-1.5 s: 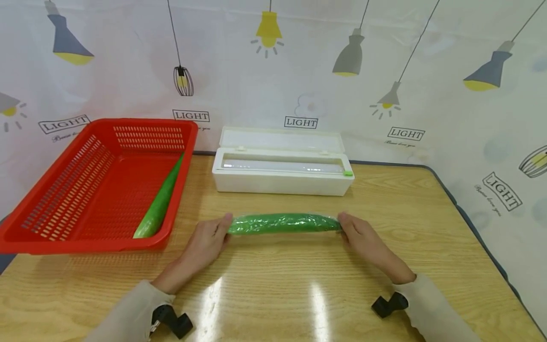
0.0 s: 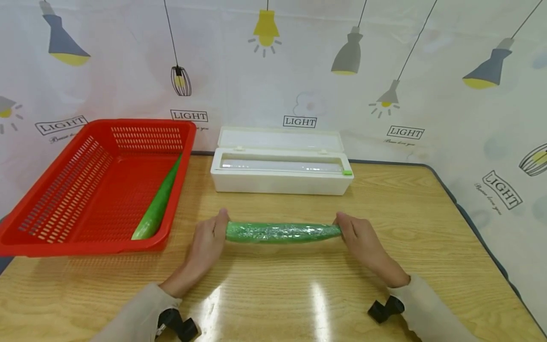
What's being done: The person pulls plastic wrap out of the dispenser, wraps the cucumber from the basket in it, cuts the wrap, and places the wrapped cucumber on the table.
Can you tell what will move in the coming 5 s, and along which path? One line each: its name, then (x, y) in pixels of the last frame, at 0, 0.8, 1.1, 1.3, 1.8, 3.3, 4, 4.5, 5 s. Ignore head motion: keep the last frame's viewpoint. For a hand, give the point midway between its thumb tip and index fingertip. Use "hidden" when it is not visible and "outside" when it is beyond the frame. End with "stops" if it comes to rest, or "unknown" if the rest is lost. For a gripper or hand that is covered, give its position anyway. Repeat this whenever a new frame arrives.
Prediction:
plastic-wrapped green cucumber: (283, 233) (279, 230) (282, 226) (284, 220) (280, 216) (324, 205) (368, 208) (381, 215) (389, 218)
left hand: (229, 221) (219, 220) (218, 218) (224, 212) (233, 208) (282, 209) (325, 212) (337, 219) (346, 221)
right hand: (335, 222) (336, 224) (341, 219) (343, 218) (338, 219) (369, 202) (411, 202) (421, 209) (430, 212)

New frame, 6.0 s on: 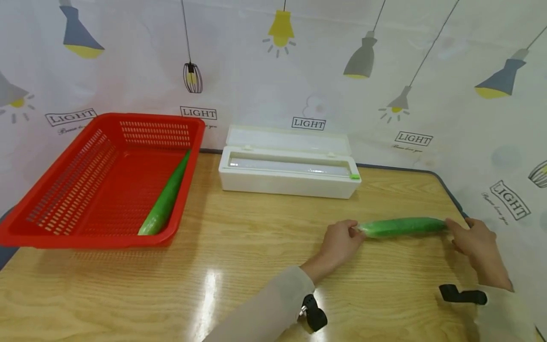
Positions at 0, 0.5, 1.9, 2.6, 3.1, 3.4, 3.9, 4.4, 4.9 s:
plastic-wrapped green cucumber: (402, 226) (419, 216) stops
left hand: (355, 225) (315, 196) (249, 168) (237, 158) (242, 158) (243, 159) (245, 160) (237, 156) (239, 160)

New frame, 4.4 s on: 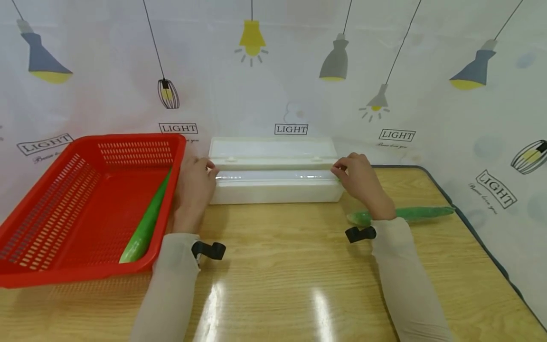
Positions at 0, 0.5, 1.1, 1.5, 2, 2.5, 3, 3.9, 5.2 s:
left hand: (219, 167) (222, 171) (224, 168) (231, 170) (234, 164) (235, 170) (235, 164) stops
right hand: (330, 170) (332, 172) (330, 171) (330, 170) (319, 171) (313, 173) (309, 173) (320, 169) (318, 167)

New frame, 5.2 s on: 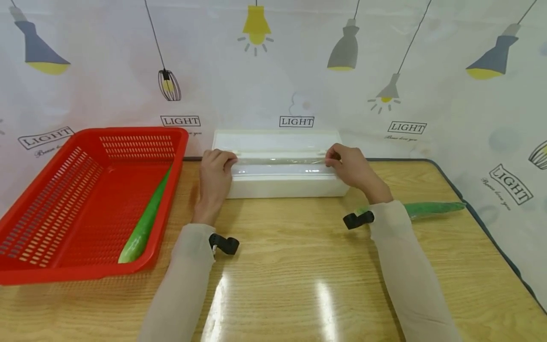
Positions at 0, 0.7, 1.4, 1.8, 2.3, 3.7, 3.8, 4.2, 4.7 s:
clear plastic wrap sheet: (280, 164) (282, 161) (285, 161) (284, 162) (284, 160) (287, 151) (287, 148) (287, 143) (288, 136)
left hand: (240, 158) (237, 150) (237, 150) (235, 153) (234, 149) (227, 130) (226, 127) (224, 119) (222, 105)
right hand: (325, 162) (327, 152) (335, 158) (338, 156) (341, 150) (359, 132) (359, 130) (362, 122) (370, 109)

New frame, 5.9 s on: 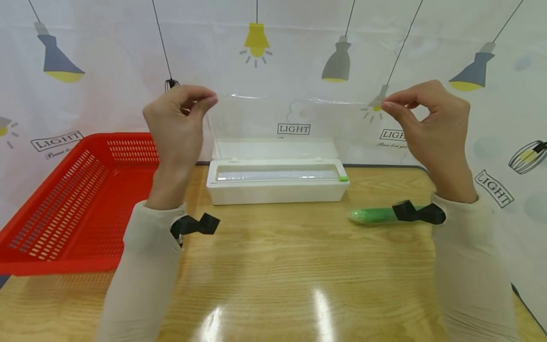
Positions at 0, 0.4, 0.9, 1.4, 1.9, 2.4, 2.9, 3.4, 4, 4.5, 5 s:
clear plastic wrap sheet: (289, 135) (290, 149) (290, 178) (290, 208) (285, 226) (283, 234) (282, 241) stops
left hand: (218, 96) (213, 121) (218, 181) (221, 239) (237, 270) (238, 284) (231, 301) (221, 308) (219, 290) (178, 210) (142, 185)
right hand: (382, 105) (389, 128) (394, 181) (381, 223) (357, 250) (340, 269) (347, 292) (351, 290) (353, 288) stops

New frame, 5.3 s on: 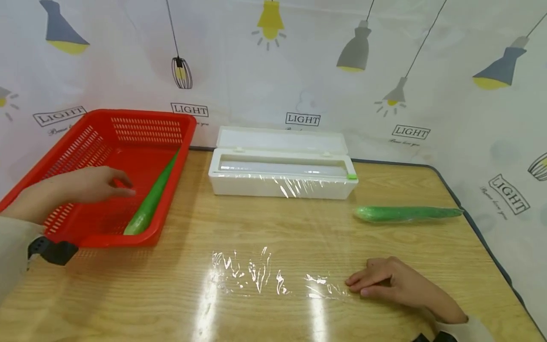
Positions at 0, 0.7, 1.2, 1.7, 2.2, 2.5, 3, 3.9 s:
bare green cucumber: (154, 198) (154, 198) (154, 198) (154, 198) (151, 194) (152, 193) (149, 193) (140, 180)
left hand: (140, 188) (136, 157) (153, 184) (168, 182) (170, 180) (170, 185) (167, 187) (153, 186)
right hand: (354, 284) (358, 288) (370, 292) (370, 293) (363, 290) (356, 285) stops

